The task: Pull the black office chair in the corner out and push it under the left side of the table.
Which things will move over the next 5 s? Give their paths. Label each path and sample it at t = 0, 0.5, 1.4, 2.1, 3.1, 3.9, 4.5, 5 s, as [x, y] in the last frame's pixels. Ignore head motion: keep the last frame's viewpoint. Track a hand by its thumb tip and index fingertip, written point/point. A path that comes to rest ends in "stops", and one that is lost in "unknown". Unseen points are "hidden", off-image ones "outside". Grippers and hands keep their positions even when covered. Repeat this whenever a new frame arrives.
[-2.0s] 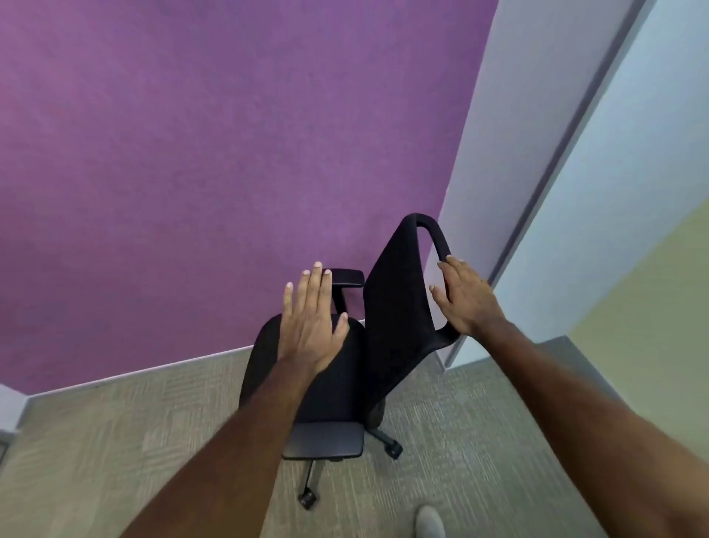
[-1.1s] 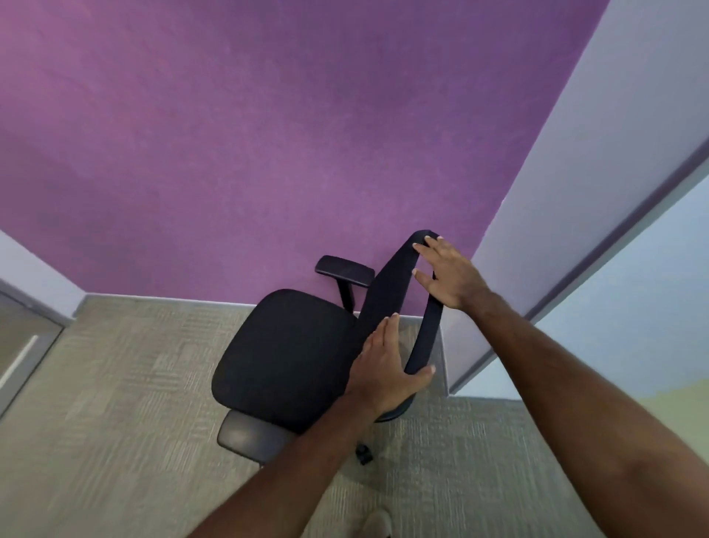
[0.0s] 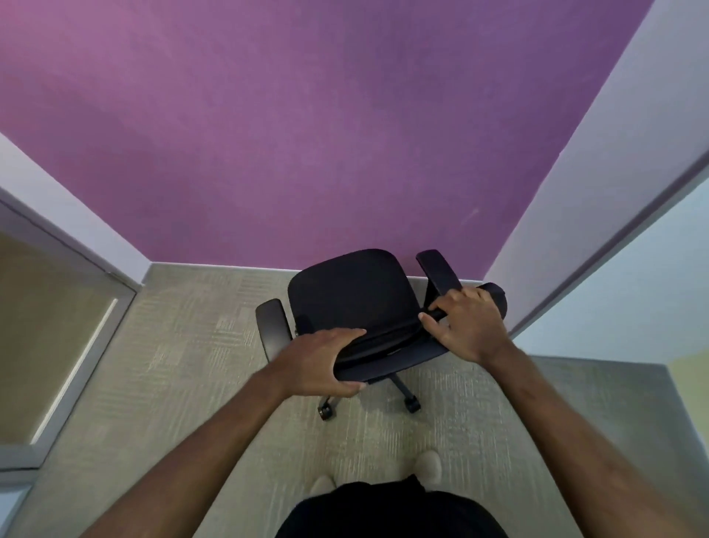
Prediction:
black office chair: [371, 331] [346, 342] [348, 403] [358, 527] outside outside outside outside
left hand: [363, 386]/[363, 328] [283, 379]/[282, 325] [257, 483]/[256, 407] outside/[254, 537] outside/[446, 495] outside/[673, 517] outside outside
right hand: [422, 316]/[438, 317] [342, 387]/[373, 332] [303, 514]/[366, 457] outside outside outside outside outside

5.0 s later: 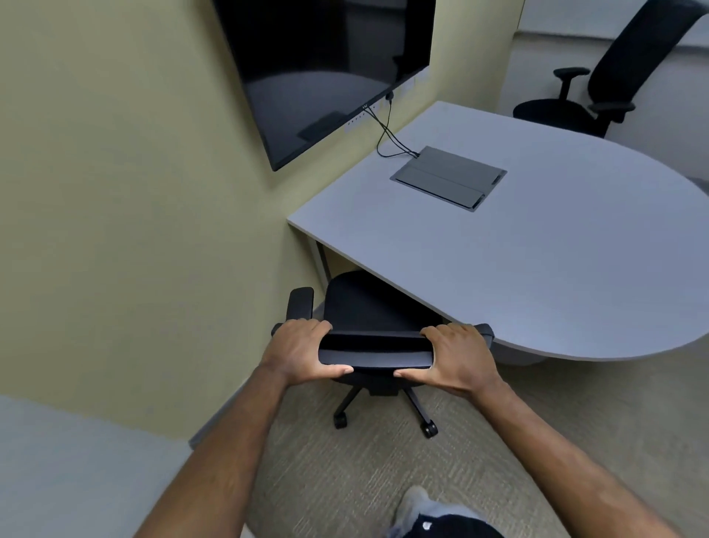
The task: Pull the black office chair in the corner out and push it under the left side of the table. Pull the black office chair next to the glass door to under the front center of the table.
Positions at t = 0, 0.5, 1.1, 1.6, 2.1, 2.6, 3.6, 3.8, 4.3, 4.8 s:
black office chair: [377, 342] [359, 300] [327, 268] [323, 250] [318, 244] [316, 247] [350, 288] [350, 288] [350, 288] hidden
left hand: [350, 368]/[327, 335] [330, 309]/[321, 280] [300, 263]/[307, 240] [299, 241]/[306, 222] [295, 235]/[304, 217] [299, 237]/[305, 216] [423, 297]/[434, 270] [486, 333]/[494, 304] [682, 413]/[676, 378] outside
right hand: [395, 372]/[425, 343] [366, 318]/[403, 305] [323, 278]/[368, 280] [317, 253]/[361, 263] [313, 246]/[357, 258] [314, 245]/[355, 254] [446, 330]/[489, 327] [520, 375]/[568, 373] outside outside

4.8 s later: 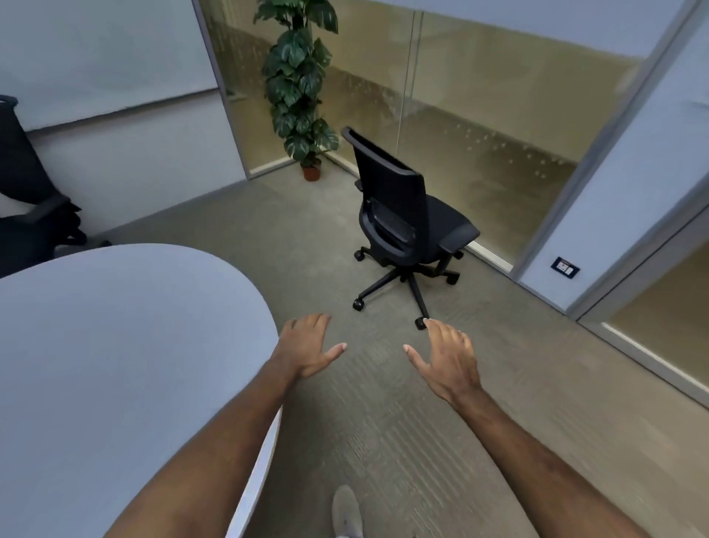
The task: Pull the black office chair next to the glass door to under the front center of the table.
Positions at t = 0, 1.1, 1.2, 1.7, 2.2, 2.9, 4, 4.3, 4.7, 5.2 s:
black office chair: [408, 222] [408, 222] [403, 223] [402, 227] [410, 234] [424, 238] [413, 251] [404, 256] [398, 265] [380, 284]
left hand: [345, 341]/[328, 313] [378, 162]/[363, 154] [379, 155]/[365, 148] [381, 138]/[372, 132] [392, 146]/[381, 158] [447, 165]/[428, 178] [488, 183]/[474, 205] [489, 179]/[476, 207] [485, 183]/[480, 210] [465, 197]/[456, 224]
right hand: [407, 345]/[429, 321] [396, 164]/[413, 156] [390, 164]/[410, 155] [386, 168]/[401, 166] [433, 181]/[431, 172] [490, 173]/[479, 166] [519, 173]/[487, 173] [506, 167]/[471, 171] [493, 165]/[459, 173] [465, 176]/[435, 184]

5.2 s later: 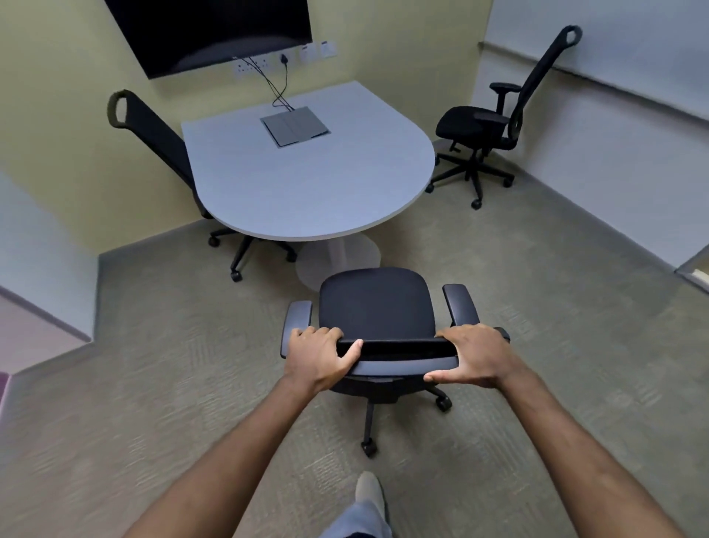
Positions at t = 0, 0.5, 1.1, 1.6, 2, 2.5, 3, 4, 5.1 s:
black office chair: [385, 344] [362, 295] [364, 275] [368, 275] [368, 279] [365, 275] [362, 253] [349, 215] [365, 229]
left hand: [358, 340]/[339, 340] [338, 295]/[321, 303] [356, 289]/[334, 275] [354, 303]/[335, 276] [345, 312]/[330, 290] [342, 303]/[327, 284] [352, 272]/[334, 255] [344, 217]/[321, 211] [355, 222]/[333, 212]
right hand: [423, 374]/[438, 344] [398, 312]/[412, 294] [400, 284]/[406, 268] [400, 287]/[402, 263] [403, 295]/[400, 266] [400, 288]/[402, 267] [400, 259]/[400, 241] [378, 212]/[385, 203] [396, 216]/[398, 192]

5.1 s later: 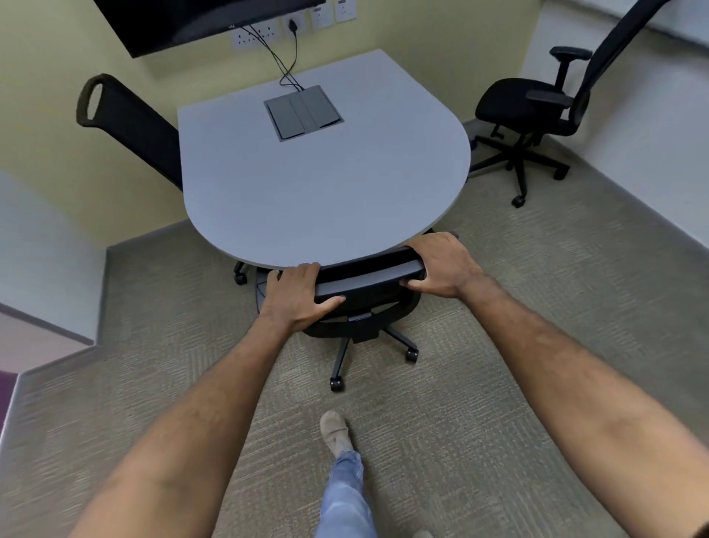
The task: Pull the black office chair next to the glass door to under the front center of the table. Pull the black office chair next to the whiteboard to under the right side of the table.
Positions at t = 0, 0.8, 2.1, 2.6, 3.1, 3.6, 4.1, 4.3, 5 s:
black office chair: [360, 300] [438, 161] stops
left hand: [344, 294]/[318, 271] [494, 361]/[483, 316] [659, 149]/[644, 128] [667, 78]/[651, 62] [661, 20]/[645, 9] outside outside outside [647, 9]/[618, 12]
right hand: [405, 285]/[410, 245] [568, 365]/[580, 330] outside outside outside outside outside outside [668, 1]/outside

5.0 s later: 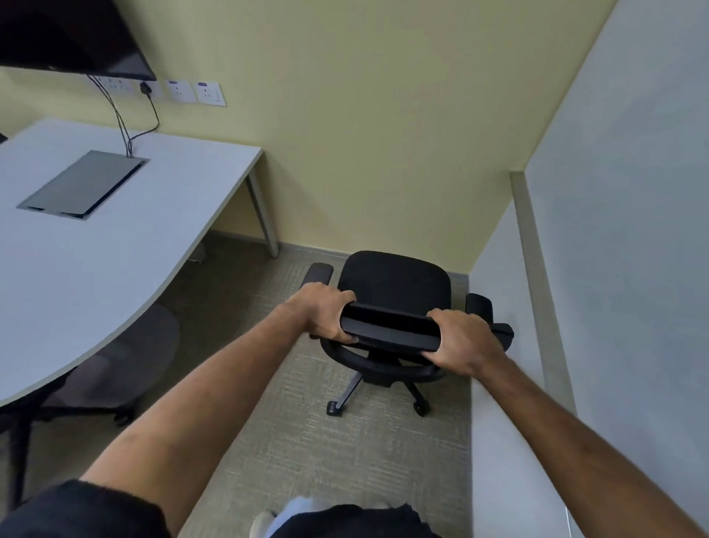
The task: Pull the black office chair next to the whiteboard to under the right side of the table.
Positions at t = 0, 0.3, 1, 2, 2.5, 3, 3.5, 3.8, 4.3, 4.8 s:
black office chair: [390, 319] [375, 313] [325, 303] [269, 271] [253, 266] [239, 262] [232, 256] [233, 255] [232, 254] [227, 249]
left hand: [357, 340]/[350, 306] [346, 334]/[334, 303] [304, 308]/[280, 285] [257, 235]/[230, 230] [254, 195]/[219, 204] [236, 177]/[205, 189] [227, 159]/[198, 177] [227, 156]/[199, 174] [227, 154]/[198, 175] [225, 160]/[194, 166]
right hand: [417, 349]/[426, 330] [406, 335]/[412, 318] [358, 288]/[353, 271] [293, 209]/[291, 202] [275, 182]/[268, 175] [255, 163]/[246, 158] [242, 150]/[232, 146] [243, 148]/[231, 143] [242, 149]/[230, 143] [244, 153]/[226, 134]

